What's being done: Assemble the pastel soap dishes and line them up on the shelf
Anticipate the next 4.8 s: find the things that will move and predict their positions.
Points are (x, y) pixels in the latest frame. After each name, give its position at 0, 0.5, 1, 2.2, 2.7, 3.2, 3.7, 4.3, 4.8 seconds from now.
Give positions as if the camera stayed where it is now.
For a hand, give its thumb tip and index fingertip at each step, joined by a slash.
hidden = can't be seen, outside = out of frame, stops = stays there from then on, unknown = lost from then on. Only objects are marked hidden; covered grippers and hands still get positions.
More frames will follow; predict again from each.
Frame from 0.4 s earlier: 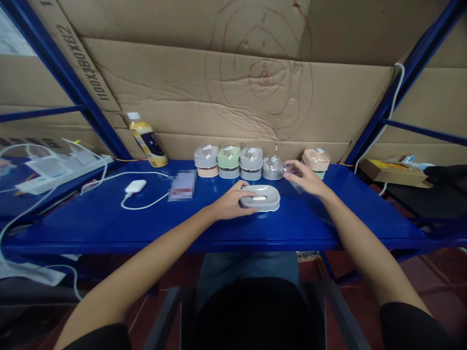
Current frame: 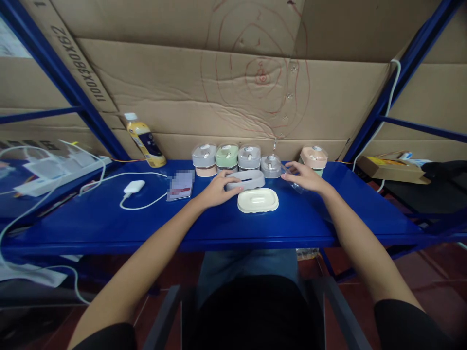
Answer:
gray soap dish with clear lid: (246, 180) (259, 194) (262, 198) (292, 179) (287, 163) stops
gray soap dish with clear lid: (271, 166) (271, 166) (271, 166) (271, 166) (271, 166) (267, 184) (253, 200) (259, 197) (245, 178)
left hand: (244, 189)/(243, 185) (253, 203)/(254, 194) (255, 218)/(253, 176) (254, 208)/(254, 184) (255, 208)/(255, 186) (255, 208)/(255, 184) (252, 221)/(254, 176) (255, 210)/(260, 198) (243, 188)/(243, 183)
right hand: (279, 176)/(282, 168) (279, 175)/(282, 176) (263, 200)/(258, 179) (286, 192)/(295, 173) (275, 171)/(284, 155) (262, 185)/(270, 175) (251, 217)/(246, 183) (276, 180)/(276, 167) (276, 178)/(276, 166)

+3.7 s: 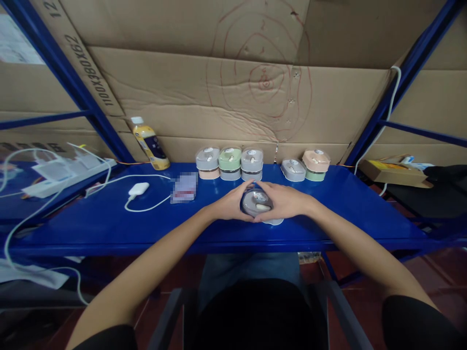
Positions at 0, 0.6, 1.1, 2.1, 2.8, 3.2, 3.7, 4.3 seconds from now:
gray soap dish with clear lid: (259, 203) (263, 200) (248, 181) (263, 199) (261, 200) (262, 201) (292, 162) (291, 159)
left hand: (255, 224)/(256, 179) (258, 213)/(262, 200) (246, 191)/(245, 186) (258, 218)/(257, 182) (255, 216)/(259, 185) (254, 217)/(256, 184) (249, 190)/(244, 170) (251, 195)/(248, 176)
right hand: (254, 220)/(249, 186) (279, 183)/(279, 170) (279, 181)/(278, 169) (259, 212)/(251, 186) (257, 212)/(252, 186) (266, 221)/(254, 188) (287, 174)/(294, 155) (284, 168)/(297, 156)

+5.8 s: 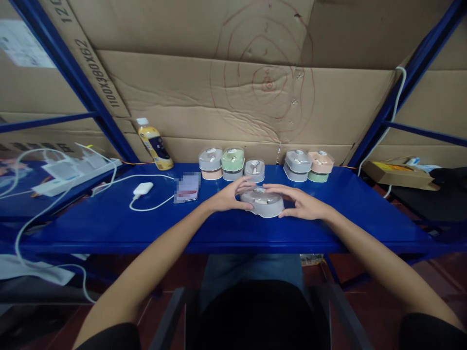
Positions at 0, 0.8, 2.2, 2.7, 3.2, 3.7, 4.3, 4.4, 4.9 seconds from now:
gray soap dish with clear lid: (262, 200) (261, 197) (263, 200) (262, 199) (261, 198) (264, 197) (276, 180) (274, 176) (275, 168)
gray soap dish with clear lid: (255, 169) (255, 169) (255, 169) (255, 169) (255, 169) (255, 169) (255, 171) (254, 175) (258, 192)
left hand: (250, 209)/(255, 178) (258, 218)/(255, 178) (260, 215)/(262, 193) (262, 215)/(256, 180) (260, 213)/(255, 178) (256, 208)/(252, 177) (256, 189)/(258, 175) (255, 193)/(256, 178) (256, 209)/(251, 179)
right hand: (276, 217)/(263, 190) (262, 211)/(253, 183) (276, 185)/(277, 176) (257, 209)/(256, 185) (256, 209)/(257, 186) (265, 217)/(259, 185) (272, 192)/(280, 176) (270, 186)/(278, 172) (257, 196)/(255, 177)

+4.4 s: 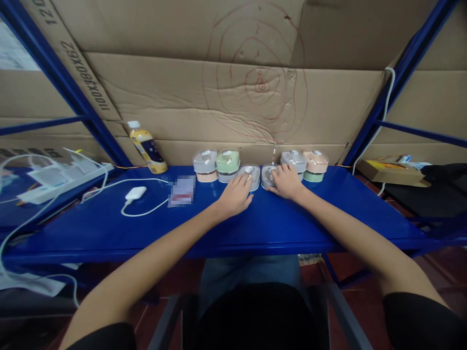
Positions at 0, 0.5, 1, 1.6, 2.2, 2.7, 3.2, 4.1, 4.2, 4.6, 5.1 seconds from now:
gray soap dish with clear lid: (249, 177) (253, 194) (257, 204) (243, 183) (255, 201) (259, 197) (257, 201) (257, 196) (262, 182) (267, 161) (268, 161)
left hand: (252, 195)/(253, 179) (253, 210)/(248, 180) (250, 220)/(256, 185) (244, 194)/(243, 189) (255, 218)/(257, 198) (259, 217)/(250, 178) (259, 220)/(252, 182) (252, 210)/(247, 180) (246, 195)/(239, 170) (241, 173)/(239, 155) (236, 171)/(239, 157)
right hand: (267, 187)/(274, 173) (254, 198)/(251, 178) (270, 191)/(269, 174) (275, 179)/(277, 174) (275, 177)/(275, 166) (256, 210)/(253, 181) (253, 217)/(247, 190) (263, 213)/(254, 184) (263, 197)/(261, 171) (258, 168)/(273, 155) (254, 160)/(269, 153)

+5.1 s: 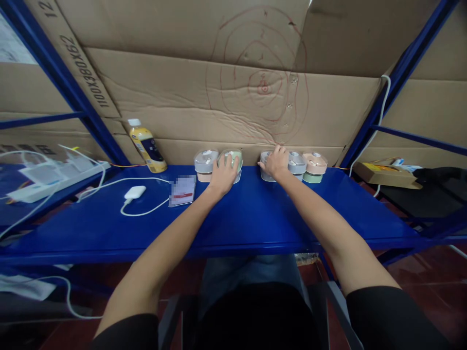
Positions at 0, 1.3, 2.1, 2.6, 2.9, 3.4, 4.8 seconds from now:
green soap dish with clear lid: (231, 160) (265, 201) (246, 185) (262, 201) (259, 198) (258, 197) (261, 192)
left hand: (237, 171)/(240, 157) (262, 217)/(265, 199) (242, 191)/(241, 192) (256, 216)/(259, 197) (258, 215)/(253, 183) (261, 214)/(252, 183) (263, 205)/(248, 182)
right hand: (254, 161)/(269, 154) (280, 169)/(276, 167) (274, 176)/(274, 179) (270, 181)/(270, 175) (258, 209)/(256, 184) (255, 215)/(247, 187) (265, 205)/(251, 182)

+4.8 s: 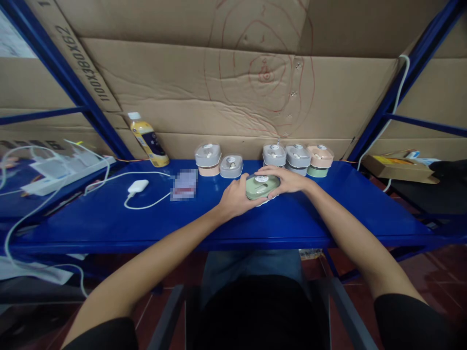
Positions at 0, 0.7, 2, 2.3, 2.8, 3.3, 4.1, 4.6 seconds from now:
green soap dish with clear lid: (262, 187) (263, 189) (249, 180) (255, 169) (252, 165) stops
gray soap dish with clear lid: (231, 166) (231, 166) (231, 166) (231, 166) (232, 165) (234, 190) (268, 201) (239, 186)
left hand: (265, 199)/(250, 177) (264, 206)/(251, 173) (258, 194)/(243, 175) (255, 177)/(249, 164) (247, 177)/(238, 161) (242, 202)/(230, 184) (263, 216)/(266, 199) (237, 194)/(236, 190)
right hand: (266, 200)/(252, 176) (267, 204)/(255, 178) (277, 173)/(278, 173) (276, 174)/(278, 176) (276, 175)/(277, 177) (267, 181)/(267, 176) (279, 174)/(280, 161) (278, 172)/(279, 169)

